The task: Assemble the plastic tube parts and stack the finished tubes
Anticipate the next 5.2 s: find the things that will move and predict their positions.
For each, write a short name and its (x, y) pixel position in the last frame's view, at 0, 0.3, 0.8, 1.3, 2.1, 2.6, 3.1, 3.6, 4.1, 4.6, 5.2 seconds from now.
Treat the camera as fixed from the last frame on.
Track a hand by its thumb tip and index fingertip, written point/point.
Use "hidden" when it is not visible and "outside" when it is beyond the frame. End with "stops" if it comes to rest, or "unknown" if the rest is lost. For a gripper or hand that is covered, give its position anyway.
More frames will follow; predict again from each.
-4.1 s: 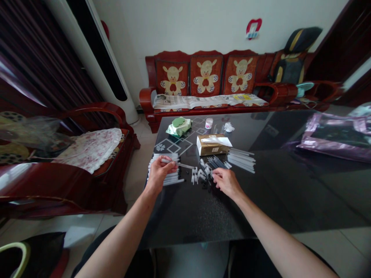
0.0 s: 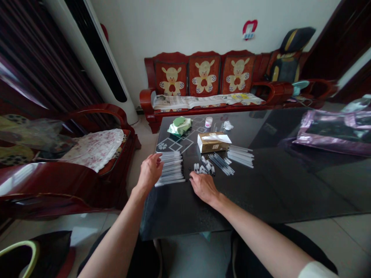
thin pen refill: hidden hidden hidden (226, 166) (199, 175) (198, 177) (199, 180) (202, 185) (201, 185) (203, 188) (207, 194)
translucent pen barrel tube: hidden hidden hidden hidden hidden hidden (240, 162) (240, 160) (238, 164) (234, 160) (222, 164)
left hand: (163, 164)/(164, 157) (201, 188)/(207, 183) (208, 196)/(212, 193) (208, 195)/(211, 193) (205, 176)/(206, 177) (201, 172)/(200, 178) (203, 174)/(203, 179) (204, 178)/(203, 180) (205, 180)/(204, 181) (207, 181)/(208, 185) (212, 189)/(213, 193)
right hand: (192, 179)/(192, 180) (219, 171)/(219, 173) (232, 168)/(232, 170) (230, 170)/(231, 172) (208, 187)/(209, 190) (222, 176)/(220, 177) (215, 181)/(212, 182) (241, 163)/(241, 164) (245, 167)/(244, 167) (235, 166)/(235, 167) (220, 168)/(220, 170)

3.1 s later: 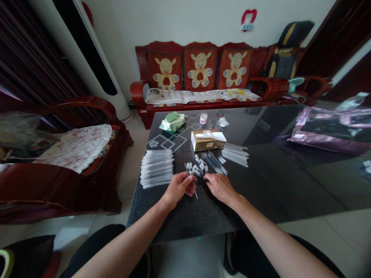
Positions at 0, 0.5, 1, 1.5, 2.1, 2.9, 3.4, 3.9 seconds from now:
thin pen refill: (191, 181) (194, 186) (193, 187) (195, 190) (199, 197) (197, 196) hidden hidden
translucent pen barrel tube: (235, 161) (234, 160) (232, 163) (229, 159) (216, 165) (193, 175) (193, 176) (189, 175)
left hand: (195, 176)/(195, 181) (196, 179)/(196, 181) (198, 181)/(196, 182) (199, 183)/(200, 186) (205, 191)/(206, 195) (197, 180)/(198, 174) (198, 180)/(197, 176) (195, 178)/(192, 175)
right hand: (208, 182)/(206, 182) (236, 162)/(236, 163) (240, 166)/(238, 166) (230, 166)/(229, 166) (214, 169)/(214, 170) (199, 184)/(201, 189) (198, 193)/(203, 198) (211, 179)/(212, 180)

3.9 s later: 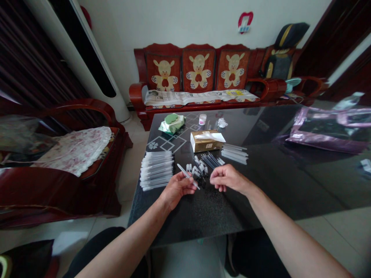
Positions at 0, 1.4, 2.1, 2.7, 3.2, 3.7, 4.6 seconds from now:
translucent pen barrel tube: (188, 177) (187, 177) (180, 173) stops
small pen tip: hidden (207, 175) (197, 180) stops
right hand: (211, 180)/(212, 181) (209, 176)/(209, 176) (200, 181)/(200, 178) (199, 180)/(199, 178) (198, 177)/(198, 179) stops

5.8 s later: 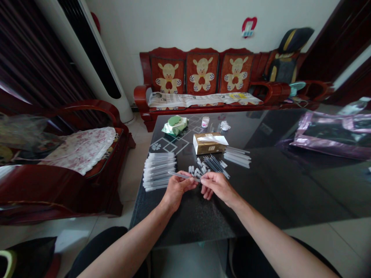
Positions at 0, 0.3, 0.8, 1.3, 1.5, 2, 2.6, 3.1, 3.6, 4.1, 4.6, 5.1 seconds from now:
translucent pen barrel tube: (185, 177) (186, 177) (184, 177) (179, 179) (177, 180) (217, 162) (216, 167) (212, 169) (213, 167) (212, 168) (210, 169) (198, 175)
small translucent pen cap: hidden hidden hidden hidden hidden hidden (193, 177) (191, 176) (193, 176) (187, 174) (192, 175) (186, 171)
left hand: (194, 179)/(191, 177) (194, 179)/(192, 177) (212, 202)/(213, 204) (213, 211)/(217, 210) (201, 192)/(206, 194) (192, 181)/(197, 177) (193, 181)/(196, 176) (194, 181)/(191, 173) (195, 180)/(194, 173) (188, 173)/(187, 170) (192, 176)/(190, 174) (184, 168)/(185, 168)

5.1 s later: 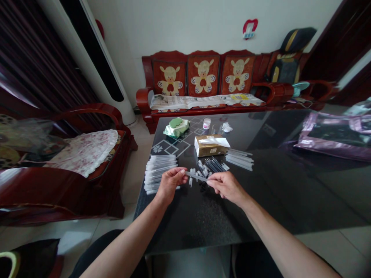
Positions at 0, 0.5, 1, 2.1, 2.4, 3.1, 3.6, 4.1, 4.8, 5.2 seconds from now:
translucent pen barrel tube: (199, 178) (193, 181) (190, 183) (188, 176) (174, 193) (170, 193) (157, 194) stops
small translucent pen cap: (187, 174) (185, 174) (183, 177) (174, 169) (162, 192) hidden hidden hidden hidden hidden
left hand: (185, 171)/(187, 170) (184, 170)/(187, 171) (181, 171)/(185, 172) (169, 162)/(171, 161) (158, 158)/(160, 156) (171, 165)/(171, 161) (184, 175)/(188, 173) (187, 177)/(191, 176) (187, 180)/(193, 179) (197, 180)/(199, 174)
right hand: (209, 181)/(208, 185) (199, 186)/(200, 191) (194, 189)/(195, 194) (201, 182)/(200, 182) (190, 192)/(189, 195) (184, 191)/(185, 191) (212, 173)/(210, 174) (217, 177)/(216, 179) (215, 182)/(215, 185) (214, 182)/(211, 185)

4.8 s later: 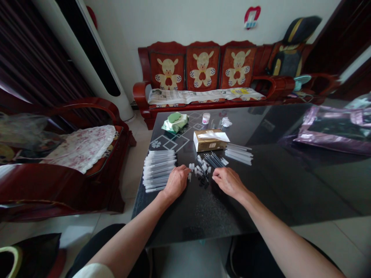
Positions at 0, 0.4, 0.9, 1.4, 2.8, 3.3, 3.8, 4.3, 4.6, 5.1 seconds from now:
left hand: (186, 175)/(192, 174) (197, 175)/(198, 169) (200, 179)/(201, 170) (193, 178)/(194, 176) (195, 176)/(196, 173) (195, 170)/(195, 168) (194, 175)/(194, 172) (190, 175)/(193, 169) (191, 177)/(196, 172) (188, 174)/(193, 170)
right hand: (214, 177)/(214, 180) (213, 177)/(211, 180) (203, 182)/(197, 180) (207, 182)/(207, 180) (228, 172)/(228, 173) (232, 170)/(232, 173) stops

